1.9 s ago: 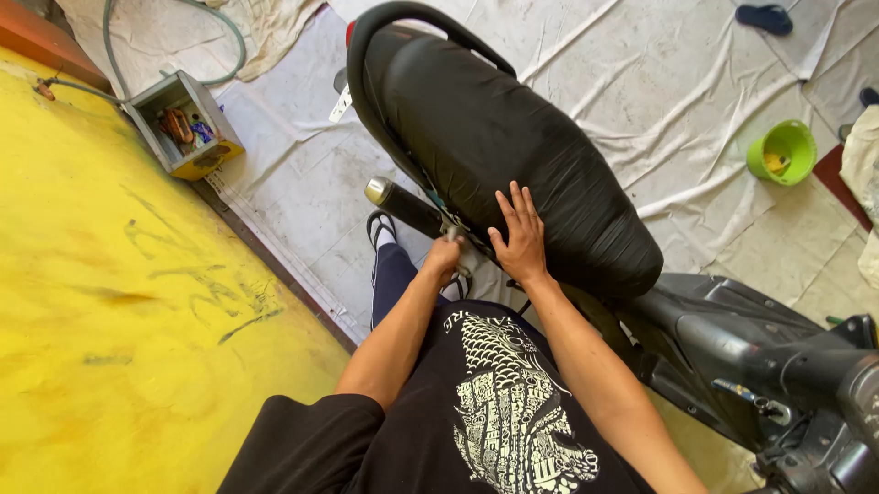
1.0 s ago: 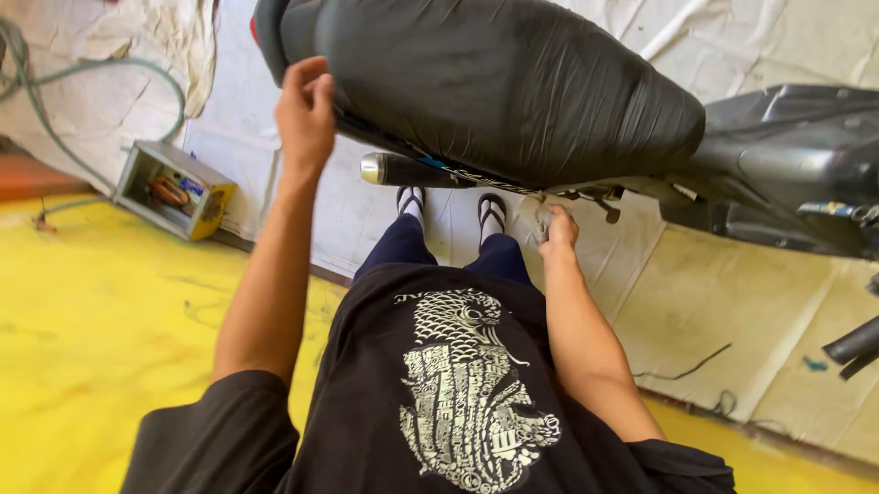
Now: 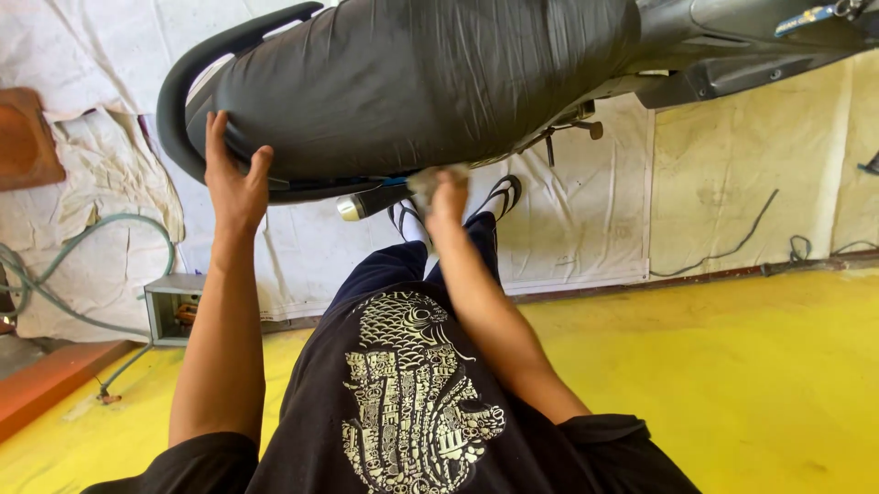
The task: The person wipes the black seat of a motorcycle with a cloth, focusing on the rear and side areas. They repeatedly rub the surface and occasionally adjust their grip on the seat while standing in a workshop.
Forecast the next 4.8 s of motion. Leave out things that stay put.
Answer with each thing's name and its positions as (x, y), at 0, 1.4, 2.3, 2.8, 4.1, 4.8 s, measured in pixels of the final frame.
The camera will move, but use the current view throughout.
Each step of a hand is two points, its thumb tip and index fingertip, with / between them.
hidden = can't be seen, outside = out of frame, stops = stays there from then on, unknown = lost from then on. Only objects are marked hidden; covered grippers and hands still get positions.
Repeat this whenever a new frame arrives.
small grey-white cloth: (429, 184) (505, 160) (388, 188) (491, 164) (499, 159) (518, 151)
left hand: (269, 150)/(222, 110) (230, 123)/(214, 107) (214, 128)/(211, 111) (213, 132)/(210, 114) (227, 131)/(226, 111) (228, 127)/(227, 107)
right hand: (440, 171)/(449, 167) (522, 146)/(522, 145) (393, 183)/(391, 176) (509, 156)/(509, 156) (514, 148)/(527, 144) (528, 146)/(528, 148)

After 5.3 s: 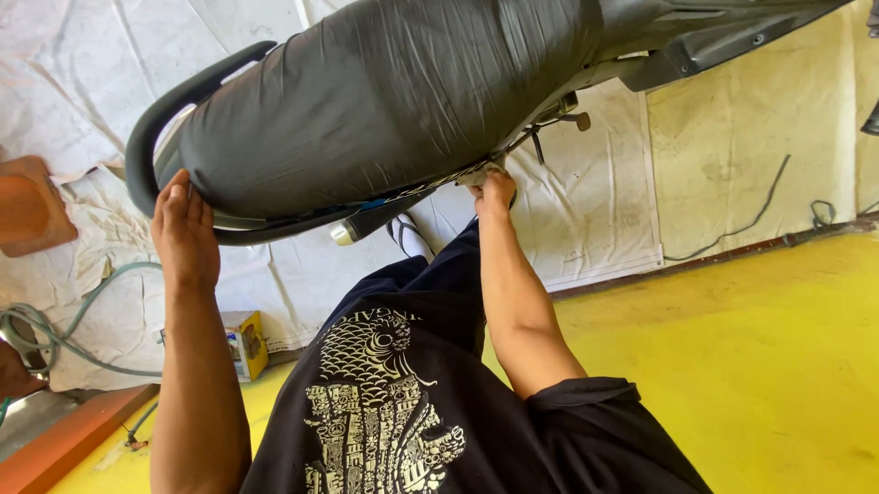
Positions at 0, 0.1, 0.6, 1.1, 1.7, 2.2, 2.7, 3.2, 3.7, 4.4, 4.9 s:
small grey-white cloth: (477, 176) (463, 185) (478, 169) (383, 204) (366, 216) (351, 224) (352, 220) (454, 169) (335, 274) (304, 262) (278, 281)
left hand: (179, 185)/(182, 166) (179, 187)/(182, 169) (172, 187)/(175, 169) (157, 199)/(172, 175) (156, 205)/(174, 178) (151, 209)/(167, 182) (143, 207)/(162, 181) (122, 211)/(137, 186) (292, 263)/(280, 246) (301, 258)/(310, 257) (257, 275)/(275, 269)
right hand: (499, 158)/(504, 154) (477, 162)/(484, 158) (494, 162)/(504, 156) (394, 197)/(401, 184) (369, 212)/(376, 203) (355, 218)/(358, 211) (356, 213)/(358, 207) (466, 163)/(468, 150) (340, 259)/(327, 246) (291, 201)/(257, 164) (290, 210)/(260, 170)

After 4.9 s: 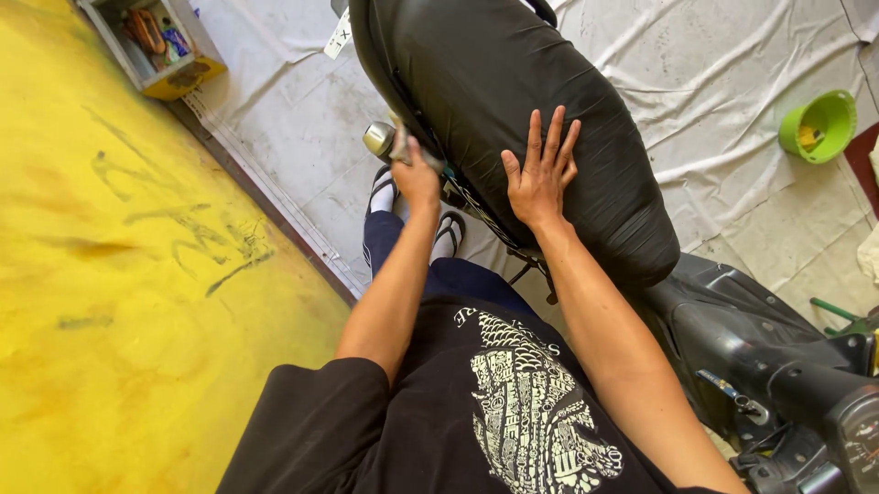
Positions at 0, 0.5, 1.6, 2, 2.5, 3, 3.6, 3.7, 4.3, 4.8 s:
small grey-white cloth: (405, 144) (401, 142) (474, 234) (383, 122) (445, 201) (485, 239) (451, 193) (475, 218) (460, 205) (448, 147)
left hand: (410, 126)/(407, 130) (412, 138)/(401, 131) (488, 237)/(485, 235) (396, 122)/(378, 96) (463, 188)/(463, 192) (504, 235)/(497, 241) (465, 194)/(461, 198) (490, 212)/(485, 221) (463, 195)/(458, 185) (390, 26)/outside
right hand: (504, 151)/(533, 113) (502, 152)/(533, 115) (493, 149)/(521, 110) (497, 148)/(526, 109) (497, 146)/(525, 106) (499, 144)/(527, 105) (503, 142)/(532, 104) (504, 141)/(532, 102) (456, 226)/(466, 212) (458, 174)/(455, 133)

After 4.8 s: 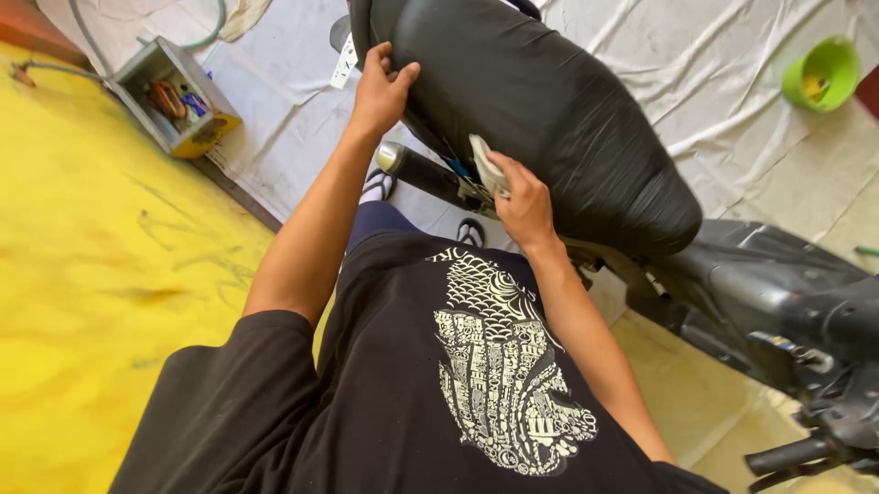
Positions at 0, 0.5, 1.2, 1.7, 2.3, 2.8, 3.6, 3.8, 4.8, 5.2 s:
small grey-white cloth: (486, 166) (457, 152) (456, 147) (491, 211) (415, 153) (507, 207) (454, 176) (468, 180) (467, 192) (409, 143)
left hand: (413, 68)/(386, 46) (413, 69)/(410, 40) (409, 106)/(415, 56) (448, 189)/(453, 186) (416, 145)/(405, 145) (501, 186)/(495, 189) (454, 160)/(429, 166) (471, 172)/(451, 173) (479, 200)/(463, 188) (417, 150)/(392, 130)
right hand: (499, 190)/(491, 151) (479, 172)/(464, 141) (458, 165)/(461, 138) (493, 225)/(493, 206) (504, 208)/(507, 203) (584, 181)/(576, 179) (575, 174)/(576, 191) (573, 173)/(575, 190) (566, 172)/(569, 188) (563, 171)/(564, 188)

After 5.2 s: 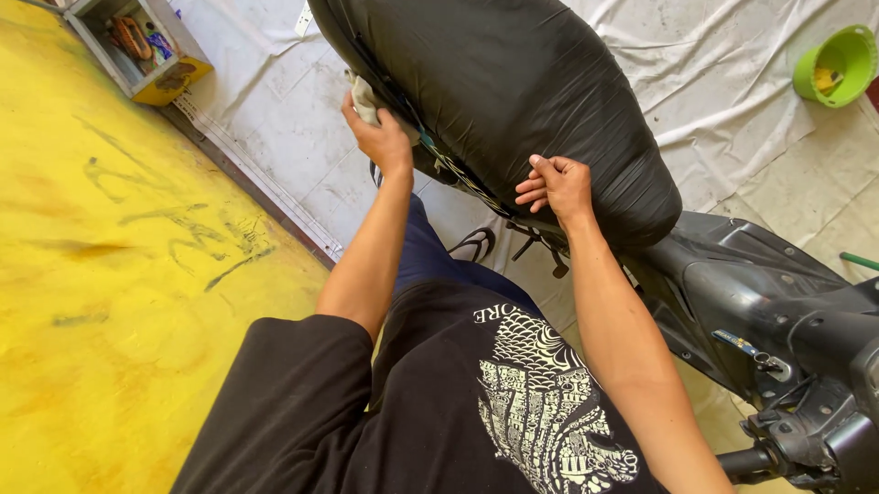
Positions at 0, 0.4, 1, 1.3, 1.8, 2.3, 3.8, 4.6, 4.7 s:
small grey-white cloth: (371, 106) (461, 189) (456, 175) (421, 131) (435, 165) (443, 154) (493, 223) (468, 189) (428, 155)
left hand: (380, 116)/(352, 88) (462, 195)/(446, 176) (462, 174)/(440, 154) (424, 125)/(402, 112) (428, 143)/(418, 143) (461, 155)/(428, 153) (487, 214)/(476, 213) (471, 186)/(468, 189) (437, 157)/(434, 153)
right hand: (535, 159)/(533, 177) (535, 158)/(536, 177) (536, 161)/(534, 179) (553, 181)/(570, 155) (556, 156)/(600, 133) (550, 140)/(586, 116) (550, 122)/(582, 95) stops

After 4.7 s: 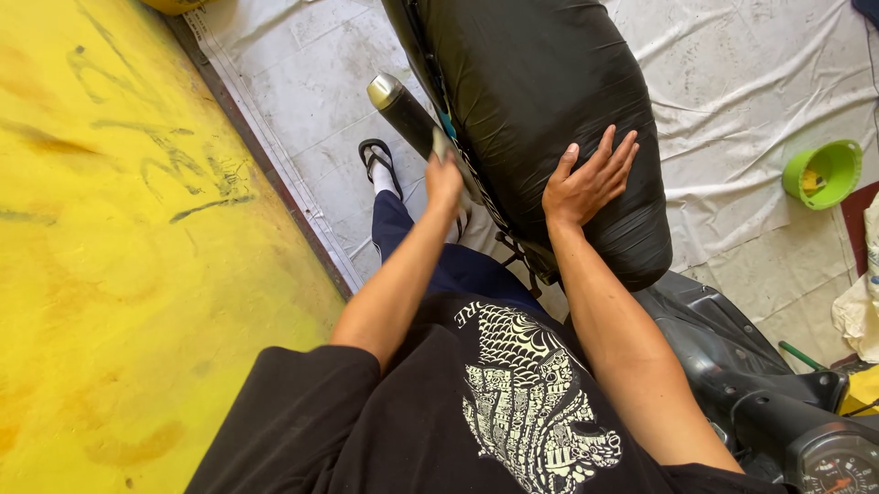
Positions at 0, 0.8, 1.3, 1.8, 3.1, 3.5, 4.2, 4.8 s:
small grey-white cloth: (442, 148) (466, 161) (427, 117) (459, 199) (409, 78) (435, 137) (438, 119) (447, 123)
left hand: (451, 153)/(447, 148) (482, 175)/(468, 161) (429, 122)/(421, 115) (462, 191)/(465, 197) (425, 91)/(412, 79) (443, 144)/(436, 130) (450, 128)/(439, 116) (460, 139)/(445, 117)

